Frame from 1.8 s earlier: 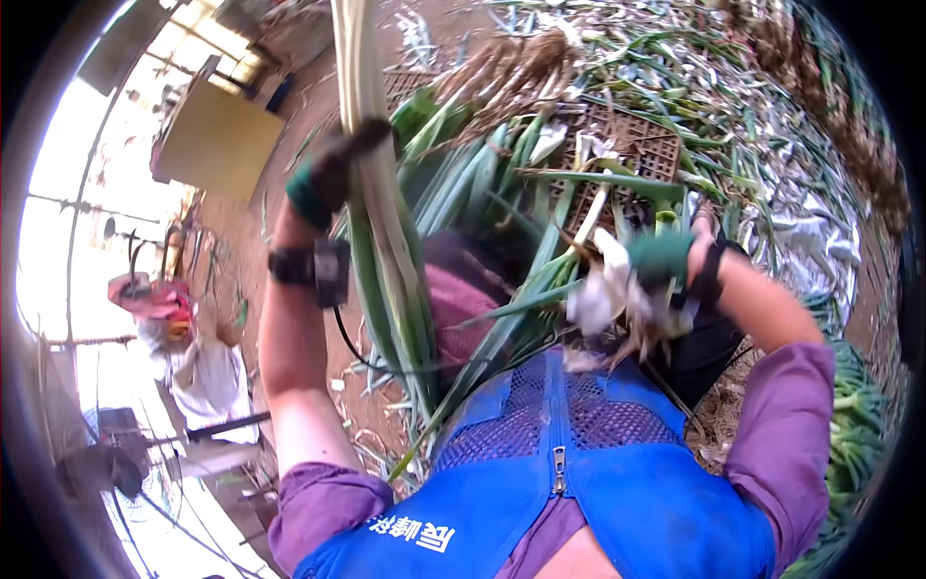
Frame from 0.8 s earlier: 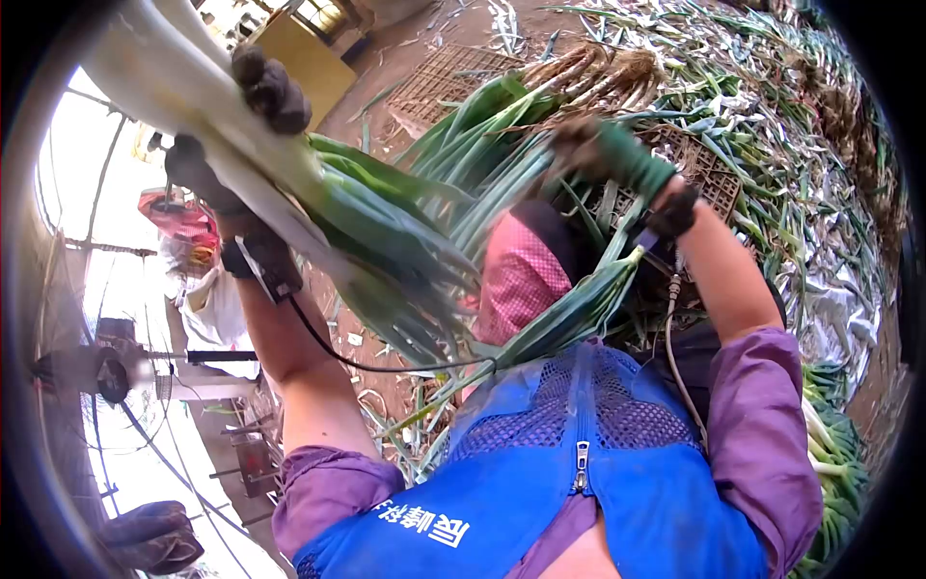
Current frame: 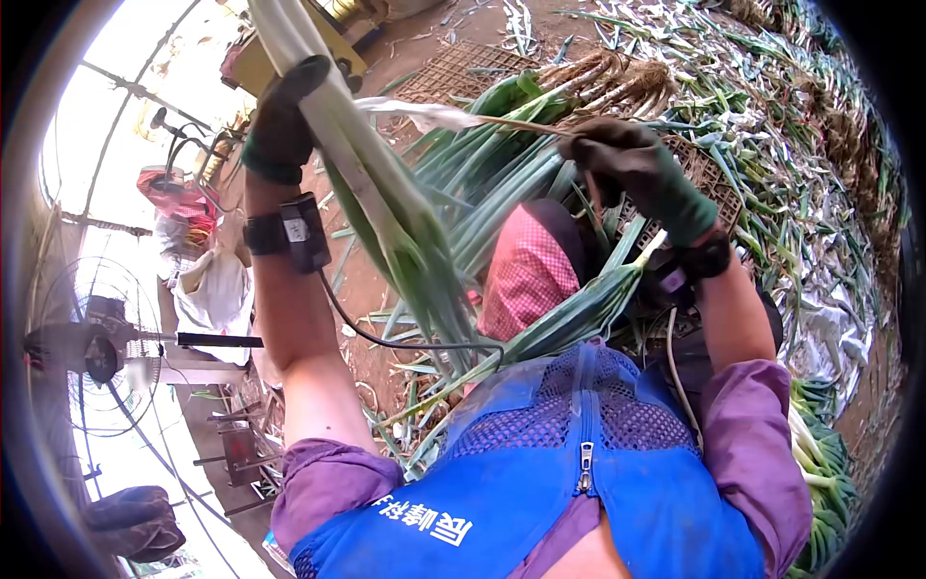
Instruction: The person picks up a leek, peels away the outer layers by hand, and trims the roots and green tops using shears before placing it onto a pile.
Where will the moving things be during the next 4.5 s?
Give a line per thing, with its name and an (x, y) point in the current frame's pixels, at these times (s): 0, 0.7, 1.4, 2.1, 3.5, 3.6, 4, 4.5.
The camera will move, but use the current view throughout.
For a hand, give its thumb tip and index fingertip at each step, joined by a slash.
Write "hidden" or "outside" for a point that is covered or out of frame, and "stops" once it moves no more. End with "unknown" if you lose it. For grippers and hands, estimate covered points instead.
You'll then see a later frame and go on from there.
bunch of peeled leeks: (362, 159) (482, 157) (590, 180) (645, 207) (794, 501) (796, 500) (801, 491) hidden
single long leek: (615, 282) (615, 282) (615, 282) (615, 282) (722, 293) (705, 287) (705, 282) (668, 238)
dry strip of leek skin: (463, 119) (666, 111) hidden hidden hidden hidden hidden hidden
left hand: (314, 66)/(328, 55) (506, 154)/(500, 136) (594, 213)/(584, 170) (551, 256)/(530, 179) (680, 279)/(668, 263) (671, 278)/(663, 266) (666, 267)/(660, 268) (632, 235)/(621, 239)
right hand: (579, 153)/(565, 149) (764, 110)/(756, 100) (659, 163)/(623, 116) (732, 198)/(708, 155) (798, 500)/(779, 523) (797, 499)/(779, 520) (801, 495)/(786, 502) (805, 362)/(808, 350)

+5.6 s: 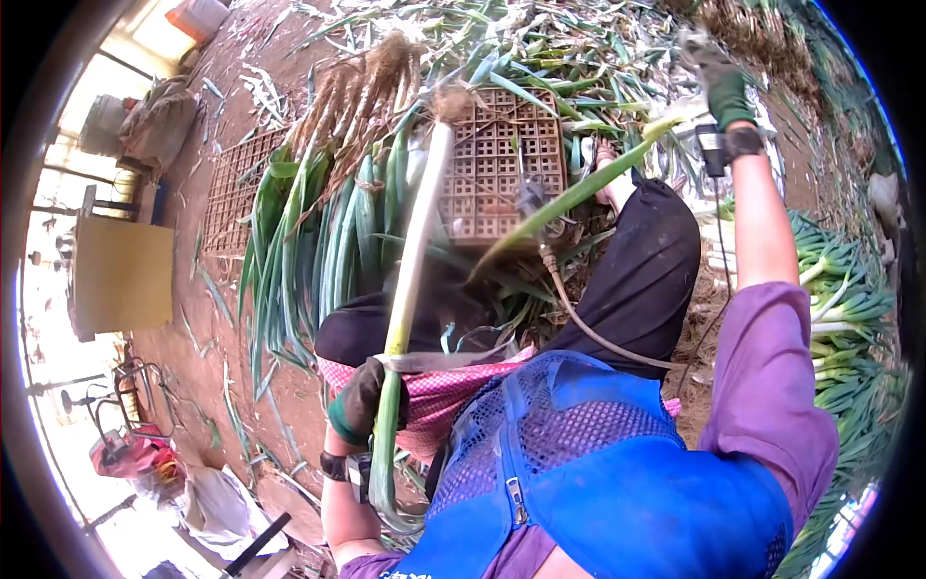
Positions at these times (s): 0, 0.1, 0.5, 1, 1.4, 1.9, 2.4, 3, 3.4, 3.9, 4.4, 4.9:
single long leek: (398, 333) (401, 327) (408, 261) (389, 298) (523, 300) (814, 240) (794, 355) hidden hidden hidden hidden hidden
green outer leek leaf: hidden hidden (434, 314) (518, 103) (512, 111) stops
bunch of leeks with roots: (354, 203) (354, 203) (354, 203) (354, 203) (354, 203) (354, 203) (354, 203) (354, 203) (354, 203) (355, 133) (366, 166) (370, 171)
left hand: (386, 373)/(396, 381) (394, 368)/(396, 358) (391, 278)/(409, 263) (400, 312)/(397, 282) (489, 356)/(503, 302) (727, 247)/(780, 189) (538, 276)/(525, 259) (590, 279)/(592, 278) (416, 192)/(412, 183) (394, 154)/(370, 122) (494, 162)/(489, 148) (414, 176)/(394, 169)
right hand: (657, 75)/(652, 65) (647, 79)/(643, 68) (449, 319)/(433, 309) outside (590, 275)/(567, 235) (816, 317)/(824, 307) (801, 350)/(794, 360) (744, 262)/(753, 245) (536, 256)/(561, 210) (532, 238)/(560, 197) (532, 237)/(554, 194) (533, 230)/(554, 193)

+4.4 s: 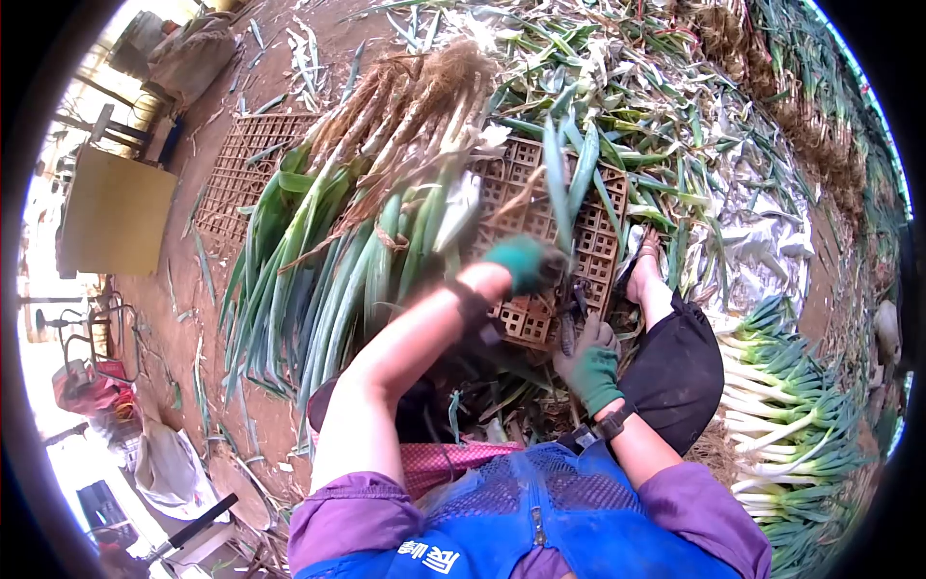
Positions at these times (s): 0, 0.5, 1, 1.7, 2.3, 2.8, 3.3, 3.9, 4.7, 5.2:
metal trimming tool with hose: (570, 307) (569, 311) (568, 305) (531, 288) (531, 288) (531, 288) (531, 288) (538, 293) (547, 301) (582, 353)
bunch of leeks with roots: (394, 217) (397, 223) (412, 236) (387, 243) (388, 246) (358, 370) (426, 386) (447, 364) stops
thin leek: hidden hidden (453, 252) (450, 264) (451, 237) (469, 340) (519, 353) (554, 356) (532, 349) (540, 351)
left hand: (545, 260)/(543, 239) (447, 242)/(425, 221) (468, 251)/(460, 227) (364, 256)/(331, 232) (352, 283)/(346, 282) (309, 360)/(306, 342) (407, 389)/(388, 339) (564, 405)/(558, 380) (521, 378)/(515, 360) (529, 380)/(526, 369)
right hand: (556, 349)/(595, 310) (561, 346)/(597, 312) (554, 348)/(593, 313) (485, 349)/(486, 344) (371, 343)/(363, 301) (401, 400)/(371, 388) (513, 425)/(507, 420) (550, 352)/(554, 330) (547, 331)/(556, 300) (590, 442)/(585, 430)

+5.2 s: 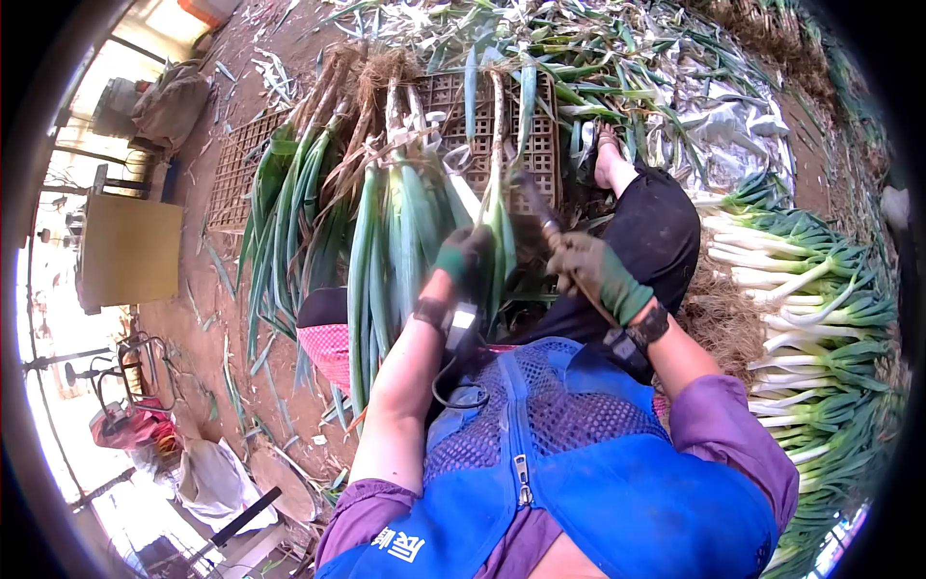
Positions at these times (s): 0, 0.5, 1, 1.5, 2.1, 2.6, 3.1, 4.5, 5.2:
metal trimming tool with hose: (532, 195) (523, 248) (523, 226) (545, 279) (516, 208) (492, 143) (542, 201) (512, 203) (497, 141)
thin leek: (495, 203) (503, 205) (493, 209) (494, 214) (489, 216) (486, 211) (531, 207) stops
thick leek: hidden hidden hidden hidden hidden hidden hidden (468, 205) (456, 186)
left hand: (489, 227)/(491, 228) (515, 264)/(526, 248) (508, 247)/(511, 242) (504, 234)/(503, 240) (501, 237)/(502, 246) (492, 230)/(500, 240) (501, 238)/(486, 225) (442, 212)/(456, 218) (433, 220)/(453, 220)
right hand: (557, 259)/(552, 254) (521, 312)/(540, 298) (528, 274)/(540, 227) (561, 331)/(567, 283) (517, 233)/(527, 214) (498, 164)/(508, 151) (551, 230)/(565, 216) (524, 235)/(527, 218) (498, 157)/(511, 156)

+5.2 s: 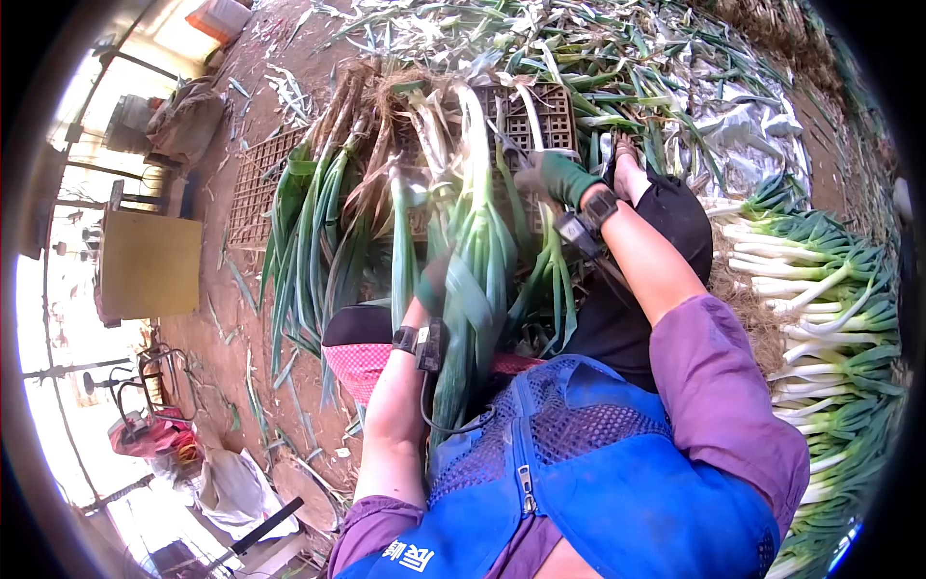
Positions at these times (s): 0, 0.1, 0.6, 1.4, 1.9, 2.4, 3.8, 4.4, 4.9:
metal trimming tool with hose: (517, 159) (530, 181) (548, 217) (563, 272) (530, 261) (481, 189) (524, 154) (501, 229) (485, 206)
bunch of leeks with roots: (437, 195) (437, 195) (448, 210) (461, 222) (463, 220) (459, 219) (444, 212) (471, 204) (465, 209)
thick leek: (477, 210) (478, 211) (513, 209) stops
left hand: (456, 244)/(475, 242) (454, 239)/(479, 241) (485, 234)/(471, 233) (483, 240)/(472, 233) (490, 262)/(499, 253) (498, 247)/(489, 246) (494, 242)/(480, 238) (473, 260)/(478, 248) (444, 217)/(468, 236)
right hand: (518, 178)/(531, 175) (535, 207)/(544, 200) (558, 252)/(565, 237) (567, 306)/(571, 295) (552, 298)/(563, 282) (499, 204)/(513, 203) (538, 169)/(548, 162) (532, 263)/(539, 243) (509, 222)/(518, 210)

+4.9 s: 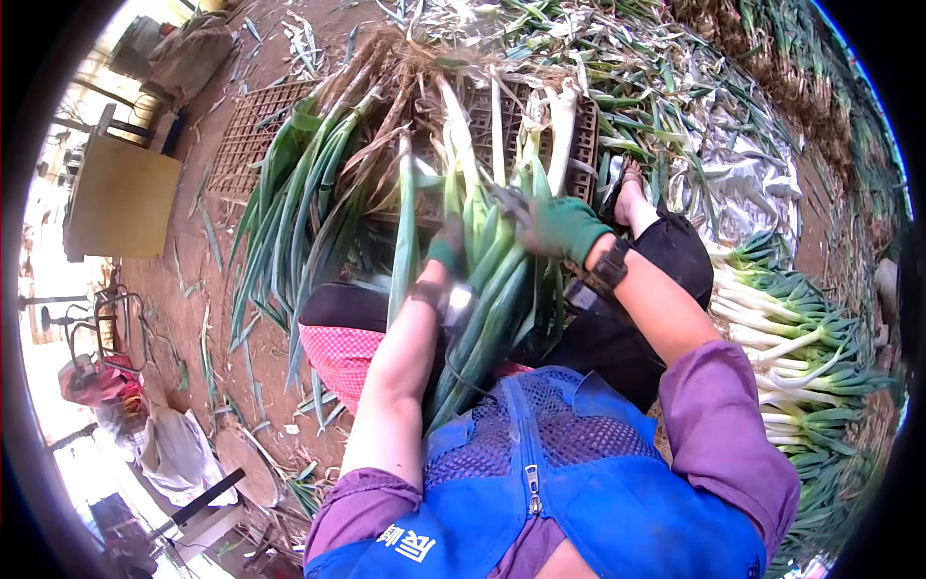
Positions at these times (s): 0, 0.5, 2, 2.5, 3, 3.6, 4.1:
metal trimming tool with hose: (511, 207) (514, 234) (487, 133) (512, 234) (601, 195) (625, 175) hidden
bunch of leeks with roots: (475, 203) (474, 212) (477, 213) (469, 218) (470, 210) (510, 206) (487, 214)
left hand: (454, 207)/(471, 231) (466, 208)/(476, 227) (484, 241)/(481, 232) (452, 213)/(461, 228) (475, 211)/(454, 195) (503, 228)/(516, 221) (487, 221)/(490, 215)
right hand: (528, 229)/(536, 217) (542, 270)/(553, 252) (503, 158)/(513, 158) (539, 268)/(549, 253) (598, 209)/(624, 189) (524, 215)/(531, 222) (656, 77)/(648, 84)

